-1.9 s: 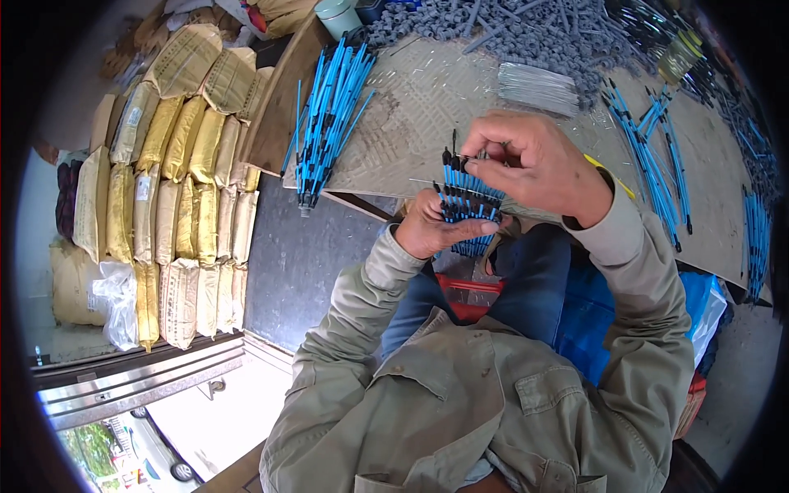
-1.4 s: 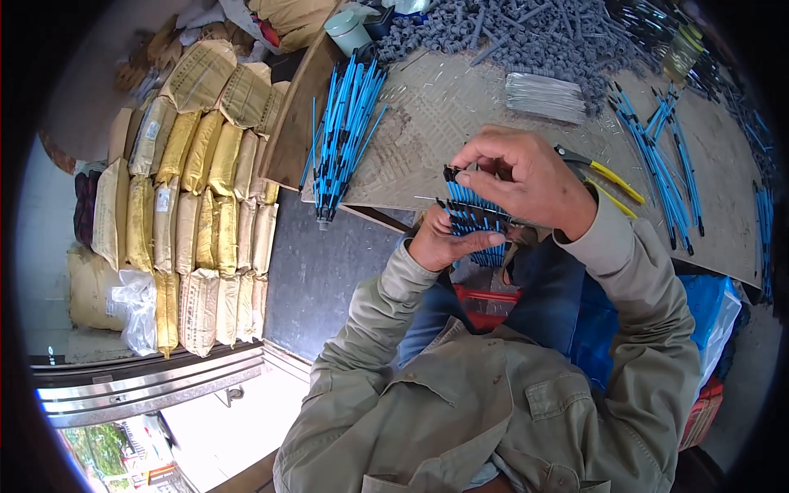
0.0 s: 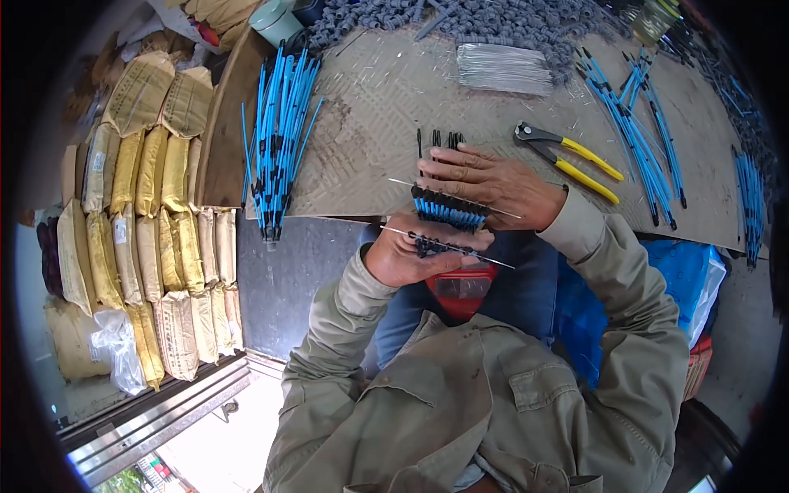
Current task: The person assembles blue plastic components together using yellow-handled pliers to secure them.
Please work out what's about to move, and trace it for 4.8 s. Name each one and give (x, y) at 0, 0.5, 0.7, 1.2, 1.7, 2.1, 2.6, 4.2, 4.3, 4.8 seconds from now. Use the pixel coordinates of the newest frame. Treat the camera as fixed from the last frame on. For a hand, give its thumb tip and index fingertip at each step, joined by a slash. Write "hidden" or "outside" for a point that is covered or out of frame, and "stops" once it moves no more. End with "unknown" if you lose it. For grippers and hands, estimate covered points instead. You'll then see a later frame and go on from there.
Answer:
bundle of blue and black umbrella ribs: (448, 210) (439, 199) (432, 201) (443, 236) (438, 239) (440, 245) (444, 237) (445, 243) stops
left hand: (467, 260)/(483, 240) (464, 252)/(479, 229) (459, 258)/(475, 237) (439, 267)/(470, 239) (445, 294)/(466, 249) (411, 317)/(425, 244) (404, 274)/(427, 196) (411, 234)/(469, 189) (411, 233)/(469, 188) (416, 238)/(472, 188)
right hand: (463, 213)/(430, 177) (478, 211)/(456, 159) (461, 223)/(430, 171) unknown

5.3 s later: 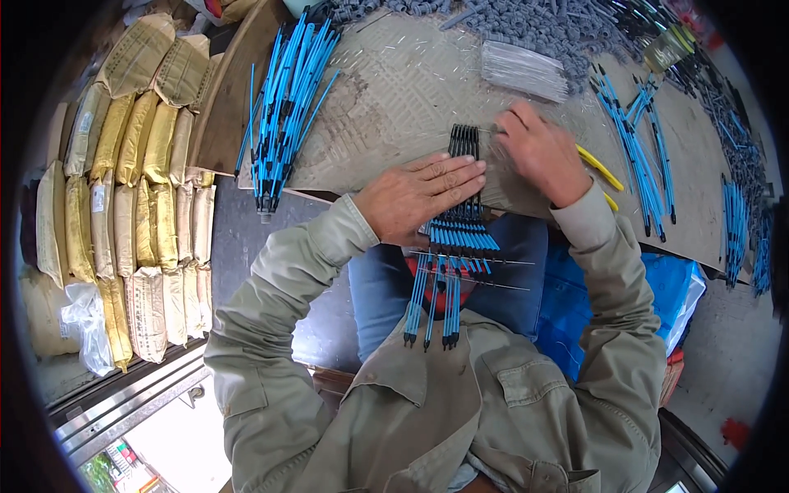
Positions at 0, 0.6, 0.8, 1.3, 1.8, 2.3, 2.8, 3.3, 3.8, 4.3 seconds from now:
bundle of blue and black umbrella ribs: (457, 230) (455, 232) (452, 229) (449, 230) (456, 227) (480, 207) (515, 183) (506, 259) (521, 265) (512, 284)
left hand: (426, 221)/(483, 179) (428, 242)/(481, 181) (435, 250)/(482, 184) (443, 241)/(477, 170) (453, 254)/(481, 181) (476, 225)/(484, 179) (492, 221)/(501, 191) (494, 291)/(500, 281) (427, 26)/(429, 12) (415, 16)/(411, 3)
right hand: (501, 137)/(498, 128) (538, 160)/(534, 156) (471, 322)/(489, 285) (456, 254)/(461, 238) (490, 236)/(488, 231) (511, 229)/(543, 175) (515, 185)/(498, 146) (503, 256)/(490, 242) (515, 256)/(501, 257) (507, 272)/(491, 270)

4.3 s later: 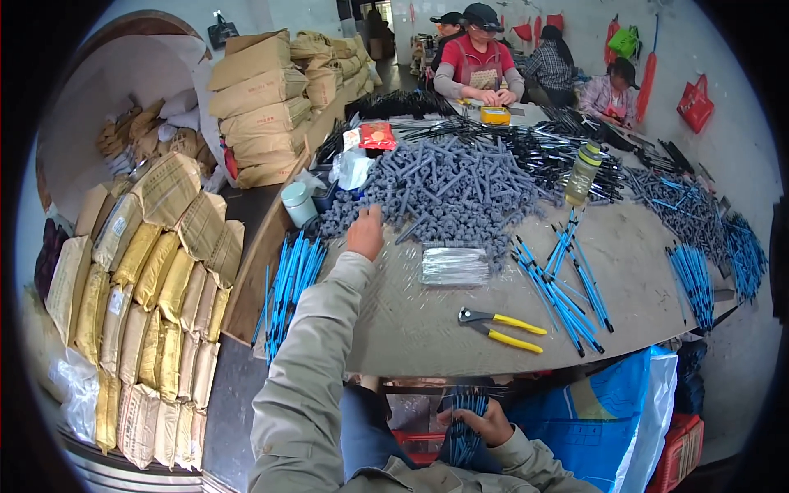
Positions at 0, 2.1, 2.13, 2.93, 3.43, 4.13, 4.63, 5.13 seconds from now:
gray plastic notched hub: hidden (448, 386) (448, 386) (451, 393) (449, 395) (444, 395) (439, 402) (440, 411)
left hand: (380, 225)/(376, 214) (446, 408)/(442, 380) (446, 408)/(442, 380) (445, 416)/(443, 387) (450, 415)/(443, 387) (441, 409)/(441, 387) (435, 411)/(440, 393) (434, 423)/(442, 402)
right hand: (459, 413)/(447, 415) (453, 422)/(449, 404) (453, 422)/(450, 404) (455, 426)/(450, 408) (454, 426)/(452, 408) (455, 419)/(458, 400) (449, 424)/(451, 408) (453, 429)/(456, 409)

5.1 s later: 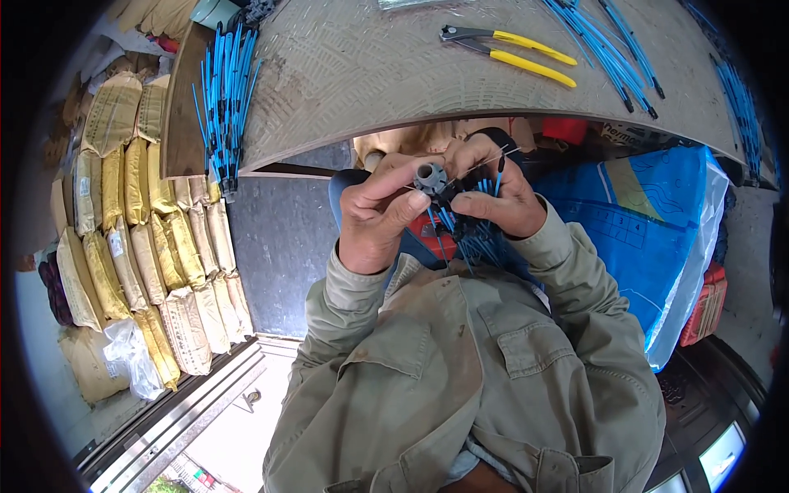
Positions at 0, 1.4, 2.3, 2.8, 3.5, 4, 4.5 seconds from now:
bundle of blue and black umbrella ribs: (469, 217) (469, 245) (457, 210) (481, 170) (476, 174) (467, 177) (477, 180)
gray plastic notched hub: (430, 179) (445, 217) (435, 157) (436, 103) (427, 117) (421, 125) (424, 126)
left hand: (422, 199)/(433, 166) (427, 236)/(443, 201) (446, 184)/(435, 141) (443, 124)/(424, 107) (431, 139)/(418, 111) (428, 147)/(419, 114) (433, 147)/(426, 114)
right hand: (456, 207)/(457, 175) (466, 238)/(460, 220) (444, 197)/(472, 174) (479, 197)/(530, 140) (479, 158)/(473, 139) (456, 152)/(451, 134) (454, 155)/(448, 141)

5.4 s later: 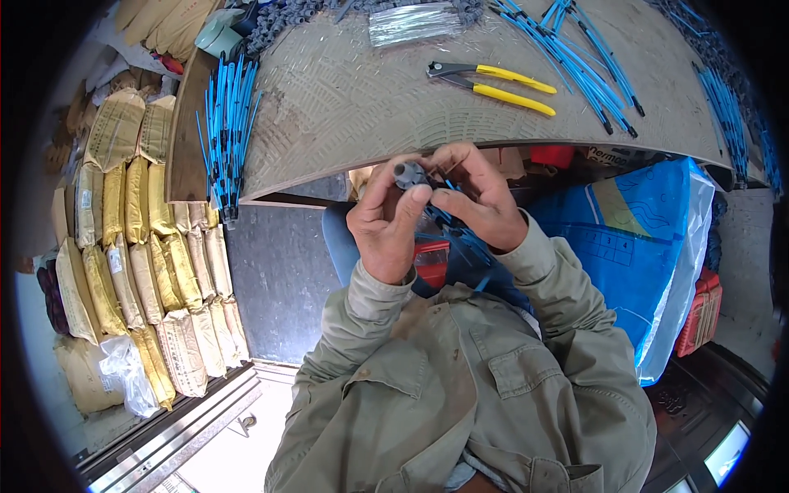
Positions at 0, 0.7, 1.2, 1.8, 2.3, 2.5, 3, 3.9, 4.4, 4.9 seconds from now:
bundle of blue and black umbrella ribs: (454, 222) (432, 209) (446, 221) (443, 239) (470, 246) (455, 261) (338, 297) (322, 286) (323, 281) (315, 279)
yellow-handled pliers: (489, 84) (489, 84) (489, 84) (489, 84) (489, 84) (489, 84) (488, 71) (381, 227) (390, 193) (378, 195)
gray plastic notched hub: (409, 176) (396, 174) (406, 216) (407, 228) (431, 250) (434, 256) (302, 293) (316, 270) (319, 264) (309, 260)
left hand: (423, 184)/(418, 157) (408, 187)/(408, 165) (434, 228)/(421, 189) (422, 248)/(421, 205) (466, 245)/(444, 227) (470, 248)/(451, 233) (324, 276)/(305, 270) (332, 270)/(312, 254) (336, 264)/(315, 246) (326, 260)/(303, 244)
right hand: (436, 204)/(434, 170) (452, 195)/(435, 175) (461, 240)/(452, 222) (458, 231)/(445, 218) (475, 257)/(474, 247) (479, 262)/(483, 257) (493, 80)/(504, 64) (392, 212)/(381, 195) (376, 163)/(366, 161) (379, 189)/(373, 170)

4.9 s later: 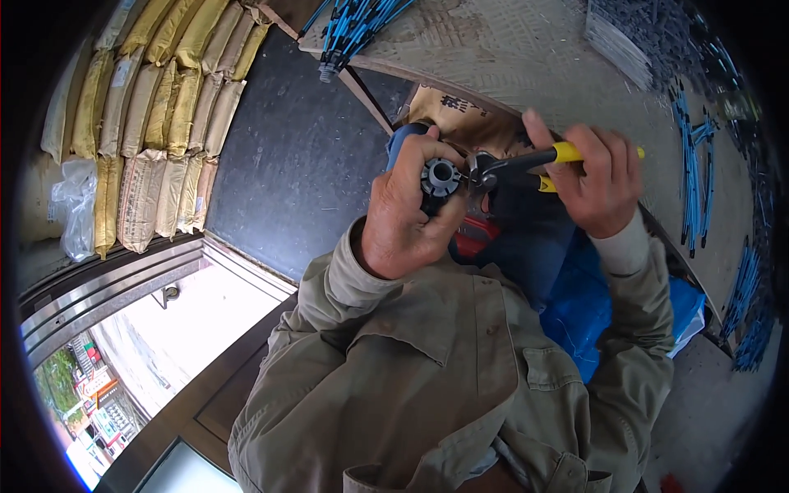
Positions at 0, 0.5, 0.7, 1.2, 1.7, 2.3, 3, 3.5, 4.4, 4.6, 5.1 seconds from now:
bundle of blue and black umbrella ribs: (433, 201) hidden hidden hidden hidden hidden (454, 220) (488, 251) (472, 260) (473, 258) (472, 244)
yellow-handled pliers: (545, 165) (527, 269) (530, 260) (535, 268) (524, 230) (515, 277) (542, 179) (545, 207) (523, 202) (525, 201) (533, 198)
gray plastic notched hub: (440, 176) (429, 241) (436, 230) (440, 233) (444, 214) (460, 216) (477, 221) (549, 291) (539, 320) (540, 319) (551, 299)
left hand: (453, 188)/(455, 157) (462, 298)/(484, 230) (465, 292)/(488, 218) (459, 298)/(489, 222) (482, 274)/(493, 203) (458, 296)/(500, 211) (453, 323)/(497, 153) (514, 331)/(480, 171) (447, 246)/(452, 229) (442, 244)/(451, 225) (429, 236)/(437, 213)
right hand: (544, 159)/(563, 144) (546, 306)/(559, 243) (538, 312)/(542, 238) (556, 282)/(547, 236) (552, 243)/(542, 213) (550, 311)/(525, 331) (504, 215)/(495, 203) (522, 246)/(504, 237) (514, 259)/(494, 245) (513, 255)/(493, 244) (520, 244)/(500, 232)

